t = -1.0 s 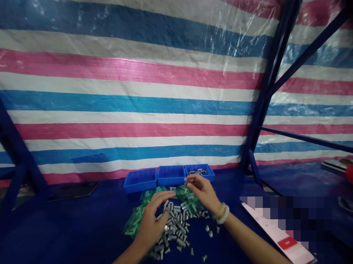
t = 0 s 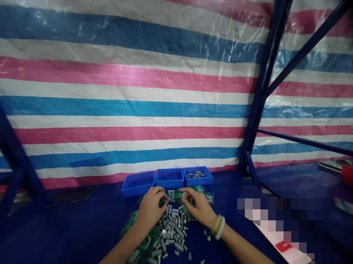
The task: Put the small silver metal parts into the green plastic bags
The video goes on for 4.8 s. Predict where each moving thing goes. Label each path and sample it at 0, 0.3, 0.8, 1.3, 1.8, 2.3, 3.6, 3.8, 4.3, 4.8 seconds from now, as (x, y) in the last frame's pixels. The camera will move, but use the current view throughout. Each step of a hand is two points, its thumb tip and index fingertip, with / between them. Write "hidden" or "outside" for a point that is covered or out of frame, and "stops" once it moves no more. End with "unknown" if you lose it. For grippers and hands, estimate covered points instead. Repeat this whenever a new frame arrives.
small silver metal part: (167, 199) (178, 205) (181, 205) (190, 177) hidden hidden hidden hidden hidden hidden
small silver metal part: hidden hidden hidden hidden hidden (169, 208) (183, 184) hidden hidden hidden
left hand: (165, 202)/(169, 201) (177, 210)/(181, 208) (179, 212)/(181, 203) (169, 203)/(175, 194) (160, 197)/(164, 190) (159, 198)/(164, 191) (168, 203)/(173, 194) (165, 200)/(170, 193) (166, 204)/(170, 197) (167, 208)/(171, 195)
right hand: (184, 201)/(179, 193) (177, 210)/(176, 205) (179, 208)/(180, 206) (191, 179)/(188, 175) (180, 201)/(175, 205) (170, 210)/(169, 209) (186, 185)/(184, 182) (194, 171)/(192, 164) (175, 204)/(174, 209) (179, 202)/(177, 201)

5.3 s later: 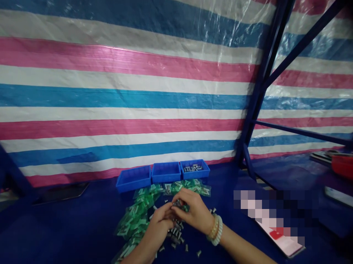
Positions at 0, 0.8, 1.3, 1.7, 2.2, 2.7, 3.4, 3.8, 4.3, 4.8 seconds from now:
small silver metal part: hidden hidden hidden (173, 202) (178, 201) (181, 184) hidden hidden hidden hidden
left hand: (174, 225)/(183, 208) (152, 198)/(164, 193) (152, 207)/(158, 209) (170, 204)/(173, 202) (176, 209)/(176, 202) (166, 198)/(169, 193) (166, 207)/(169, 213) (165, 208)/(168, 214) (170, 205)/(173, 204) (178, 212)/(180, 212)
right hand: (175, 206)/(173, 205) (191, 167)/(187, 161) (185, 189)/(179, 190) (173, 204)/(172, 199) (174, 204)/(178, 202) (182, 186)/(180, 184) (193, 187)/(185, 190) (195, 187)/(188, 191) (178, 207)/(173, 199) (175, 215)/(176, 212)

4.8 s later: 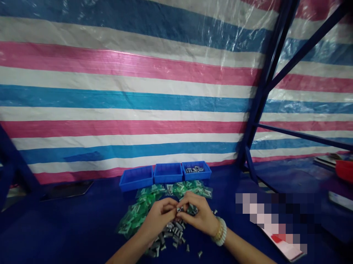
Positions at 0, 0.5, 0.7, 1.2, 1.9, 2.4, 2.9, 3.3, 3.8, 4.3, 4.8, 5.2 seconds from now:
small silver metal part: (179, 210) (182, 201) (190, 171) hidden hidden hidden hidden hidden hidden hidden hidden hidden
small silver metal part: hidden hidden hidden hidden hidden (174, 199) (173, 208) (176, 202) (189, 171) hidden hidden hidden
left hand: (180, 211)/(182, 211) (174, 205)/(181, 206) (160, 192)/(169, 191) (146, 182)/(148, 169) (163, 197)/(172, 193) (166, 203)/(174, 199) (176, 215)/(182, 212) (169, 206)/(174, 201) (169, 204)/(176, 204) (173, 209)/(176, 210) (168, 202)/(172, 200) (176, 209)/(176, 206)
right hand: (177, 214)/(178, 211) (180, 205)/(182, 201) (194, 175)/(188, 171) (198, 175)/(193, 171) (184, 198)/(180, 198) (178, 200)/(175, 200) (172, 209)/(172, 209) (173, 206)/(177, 201) (191, 176)/(187, 171) (195, 169)/(193, 164) (177, 203)/(174, 198) (177, 207)/(177, 206)

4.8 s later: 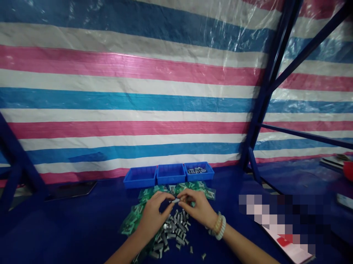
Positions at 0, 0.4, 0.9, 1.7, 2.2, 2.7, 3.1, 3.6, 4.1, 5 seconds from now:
bunch of green plastic bags: (194, 189) (194, 189) (194, 189) (191, 202) (186, 197) (195, 195) (201, 193) (187, 193) (180, 190) (180, 190)
left hand: (171, 203)/(174, 201) (179, 209)/(179, 207) (174, 207)/(181, 208) (164, 196)/(171, 190) (170, 198)/(178, 196) (175, 197)/(182, 199) (160, 184)/(166, 178) (154, 184)/(157, 173) (157, 183)/(160, 178) (178, 204)/(185, 199)
right hand: (179, 204)/(177, 199) (180, 208)/(181, 206) (177, 207)/(181, 201) (192, 219)/(179, 191) (191, 190)/(182, 187) unknown

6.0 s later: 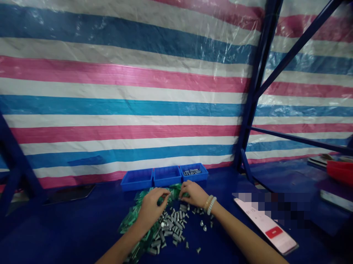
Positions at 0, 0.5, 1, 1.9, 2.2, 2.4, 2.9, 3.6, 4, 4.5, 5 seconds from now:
small silver metal part: hidden hidden hidden hidden (183, 207) (182, 200) (178, 204) (182, 195) hidden hidden hidden
small silver metal part: hidden hidden hidden hidden hidden hidden hidden hidden hidden (183, 207) (178, 200)
left hand: (168, 196)/(171, 195) (175, 206)/(177, 198) (167, 205)/(171, 194) (163, 199)/(165, 189) (164, 200)/(166, 191) (165, 202)/(168, 192) (179, 213)/(180, 206) (173, 209)/(180, 207) (168, 203)/(174, 202) (166, 201)/(171, 198) (172, 210)/(177, 201)
right hand: (182, 200)/(180, 199) (176, 201)/(174, 199) (174, 199)/(176, 196) (187, 196)/(185, 195) (185, 209)/(184, 206) (183, 203)/(181, 201) (175, 206)/(177, 205) (178, 198)/(180, 194) (190, 172)/(187, 166) (185, 207)/(181, 206) (180, 202)/(177, 200)

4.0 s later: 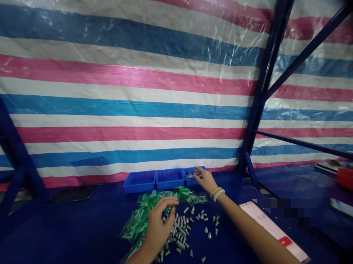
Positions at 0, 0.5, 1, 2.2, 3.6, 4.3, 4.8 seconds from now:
small silver metal part: hidden (187, 212) (182, 205) hidden hidden hidden hidden
small silver metal part: hidden hidden hidden hidden (183, 205) (184, 206) (191, 173)
left hand: (173, 207)/(179, 207) (170, 206)/(176, 203) (176, 215)/(181, 205) (162, 200)/(168, 193) (173, 217)/(182, 202) (174, 218)/(184, 204) (170, 209)/(178, 196)
right hand: (194, 175)/(191, 169) (189, 212)/(185, 210) (184, 207)/(182, 205) (195, 175)/(192, 171) (185, 208)/(182, 206) (184, 207)/(186, 205) (193, 176)/(190, 172)

